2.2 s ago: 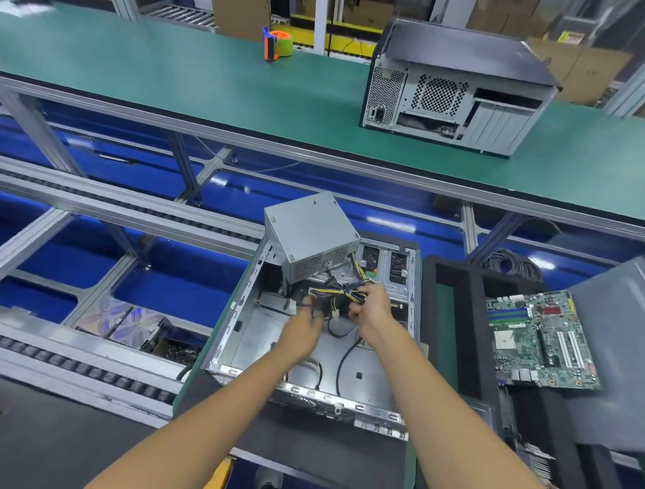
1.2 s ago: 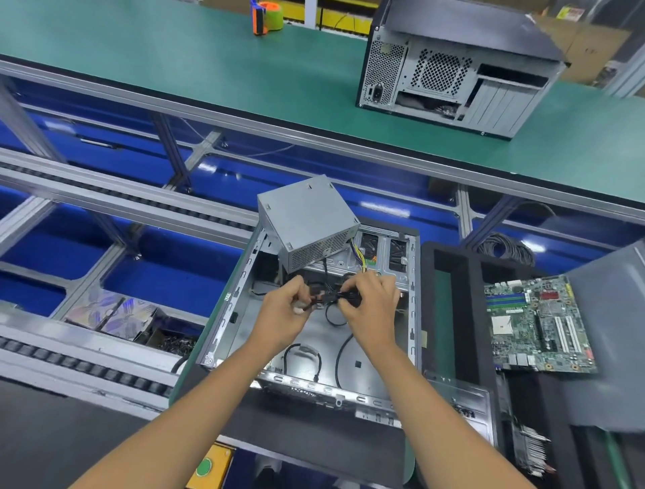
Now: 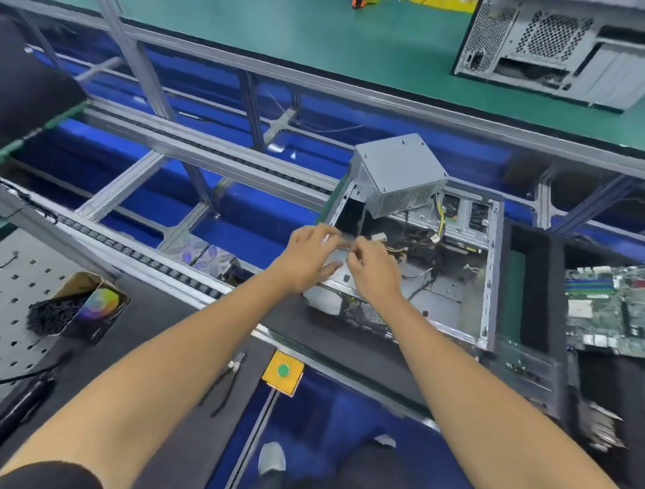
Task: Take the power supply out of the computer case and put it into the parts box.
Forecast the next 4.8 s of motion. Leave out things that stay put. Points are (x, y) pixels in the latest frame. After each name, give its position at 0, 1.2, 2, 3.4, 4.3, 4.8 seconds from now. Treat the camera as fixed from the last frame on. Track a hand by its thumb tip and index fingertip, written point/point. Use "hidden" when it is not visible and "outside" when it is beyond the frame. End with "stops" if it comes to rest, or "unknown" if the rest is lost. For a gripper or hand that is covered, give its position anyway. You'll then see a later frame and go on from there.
black-handled cutting pliers: (227, 379) (252, 284) (427, 242) (417, 265) (422, 266) (424, 261)
left hand: (341, 262)/(341, 243) (275, 264)/(268, 273) (406, 218)/(410, 221) (398, 229)/(399, 228) (405, 238)/(396, 228) (408, 236)/(397, 227)
right hand: (352, 255)/(354, 260) (345, 258)/(344, 267) (418, 282)/(398, 258) (434, 304)/(405, 272) (441, 300)/(409, 283) (443, 293)/(409, 281)

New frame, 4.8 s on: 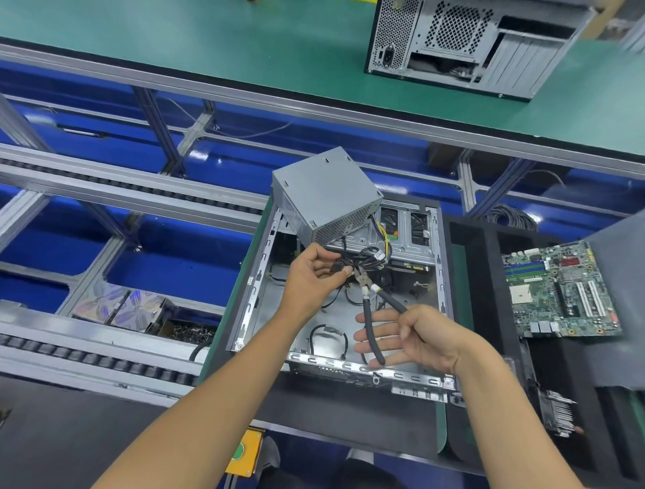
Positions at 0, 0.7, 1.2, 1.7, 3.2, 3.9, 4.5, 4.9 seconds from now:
black-handled cutting pliers: (374, 307) (369, 306) (370, 301) (393, 299) (388, 314) (370, 323) (382, 339) (382, 339)
left hand: (351, 271)/(337, 262) (352, 272)/(340, 264) (351, 274)/(340, 264) (342, 262)/(336, 254) (350, 289)/(349, 253) (318, 283)/(301, 273) (301, 252)/(309, 250) (316, 208)/(304, 231)
right hand: (401, 340)/(361, 325) (382, 347)/(348, 332) (377, 334)/(357, 323) (400, 344)/(370, 319) (398, 327)/(388, 321) (376, 344)/(396, 315) (348, 186)/(367, 186) (352, 195)/(356, 202)

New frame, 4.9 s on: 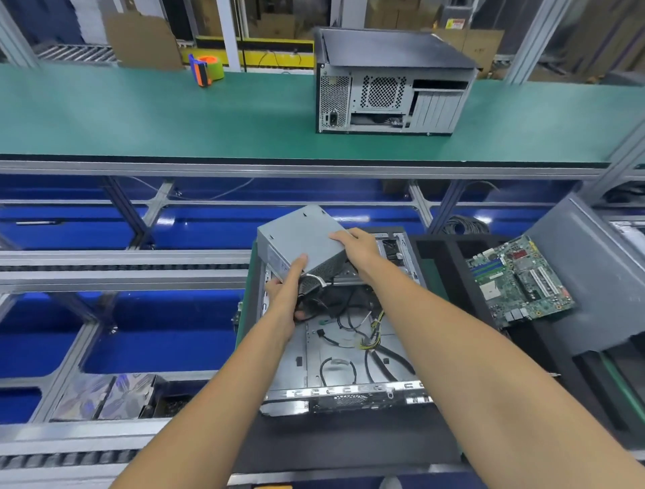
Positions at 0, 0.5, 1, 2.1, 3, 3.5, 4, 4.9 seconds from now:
gray power supply with wires: (302, 243) (340, 208) (456, 208) (476, 267) (479, 281) (479, 283) (478, 276) (474, 290)
left hand: (305, 254)/(296, 276) (348, 214)/(314, 227) (461, 191)/(427, 213) (480, 241)/(438, 256) (498, 259)/(445, 245) (496, 260)/(452, 240) (479, 254)/(443, 254) (470, 269)/(445, 262)
right hand: (331, 236)/(336, 242) (377, 213)/(374, 215) (493, 223)/(469, 226) (470, 286)/(458, 287) unknown

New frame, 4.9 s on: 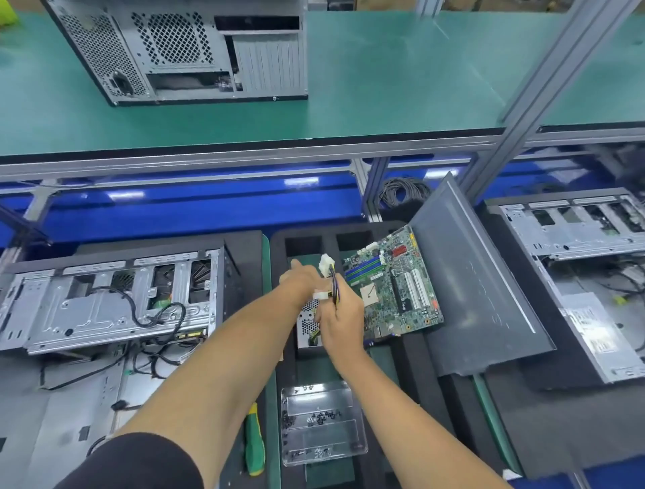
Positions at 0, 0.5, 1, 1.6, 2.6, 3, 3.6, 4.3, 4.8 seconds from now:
short black data cable: (151, 320) (151, 320) (129, 333) (96, 373) outside (55, 377) (246, 300) (387, 370) (397, 351)
left hand: (327, 282)/(304, 272) (266, 274)/(271, 265) (133, 346)/(137, 318) (109, 345)/(129, 332) (0, 273)/(10, 268) (84, 355)/(91, 359) (258, 280)/(247, 287) (395, 295)/(378, 296) (384, 359)/(390, 340)
right hand: (327, 301)/(319, 298) (304, 282)/(321, 280) (189, 332)/(196, 297) (198, 336)/(193, 310) (200, 334)/(198, 312) (195, 341)/(181, 297) (269, 298)/(275, 296) (383, 363)/(379, 366) (397, 366)/(405, 348)

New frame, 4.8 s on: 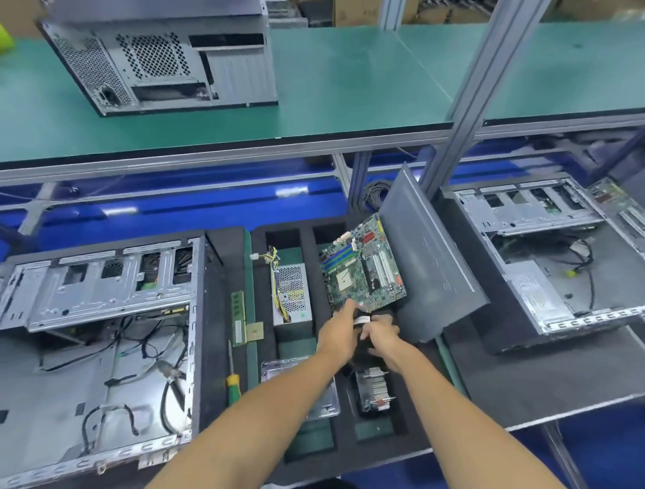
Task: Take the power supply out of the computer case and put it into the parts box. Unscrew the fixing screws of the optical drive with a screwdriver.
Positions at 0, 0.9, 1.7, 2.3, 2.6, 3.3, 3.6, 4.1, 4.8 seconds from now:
black-handled cutting pliers: (174, 383) (174, 383) (185, 388) (183, 370) (166, 326) (250, 339) (254, 343) (94, 302) outside
short black data cable: (363, 322) (351, 325) (344, 325) (344, 325) (344, 325) (344, 325) hidden hidden hidden
green and yellow screwdriver: (233, 381) (233, 381) (233, 381) (232, 374) (232, 370) (290, 340) (281, 317) (141, 312) (2, 423)
left hand: (353, 330)/(358, 314) (332, 346)/(340, 318) (159, 380)/(172, 367) (144, 368)/(155, 366) (137, 335)/(138, 327) (229, 361)/(254, 332) (230, 333)/(255, 314) (55, 341)/(46, 324) outside
right hand: (366, 337)/(375, 323) (357, 328)/(363, 327) (223, 379)/(229, 360) (247, 392)/(251, 390) (236, 371)/(245, 380) (295, 341)/(303, 347) (286, 317)/(294, 324) (157, 309)/(156, 322) (22, 423)/(38, 420)

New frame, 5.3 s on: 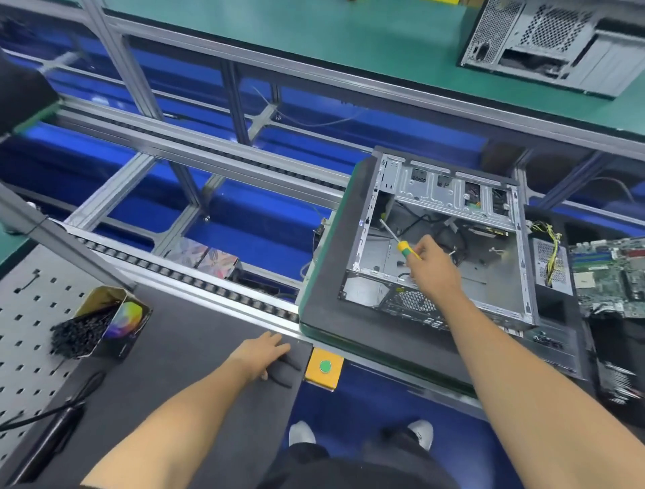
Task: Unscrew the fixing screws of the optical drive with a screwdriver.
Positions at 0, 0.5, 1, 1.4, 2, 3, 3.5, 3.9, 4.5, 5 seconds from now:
green and yellow screwdriver: (405, 248) (417, 239) (488, 191) (510, 151) (503, 152) (506, 157) (505, 158) (501, 158) (510, 158) (505, 159)
left hand: (259, 368)/(281, 348) (382, 212)/(380, 207) (459, 217)/(445, 213) (472, 186)/(475, 179) (471, 189)/(474, 183) (469, 192)/(468, 189) (474, 196)/(469, 189) (473, 195)/(466, 189) (462, 189)/(464, 189) (460, 193)/(464, 194)
right hand: (408, 252)/(418, 259) (422, 243)/(424, 249) (487, 190)/(498, 187) (506, 141)/(522, 138) (496, 134)/(506, 133) (495, 137)/(505, 138) (507, 157)/(494, 155) (493, 130)/(504, 140) (506, 134)/(509, 136) (492, 140)/(502, 141)

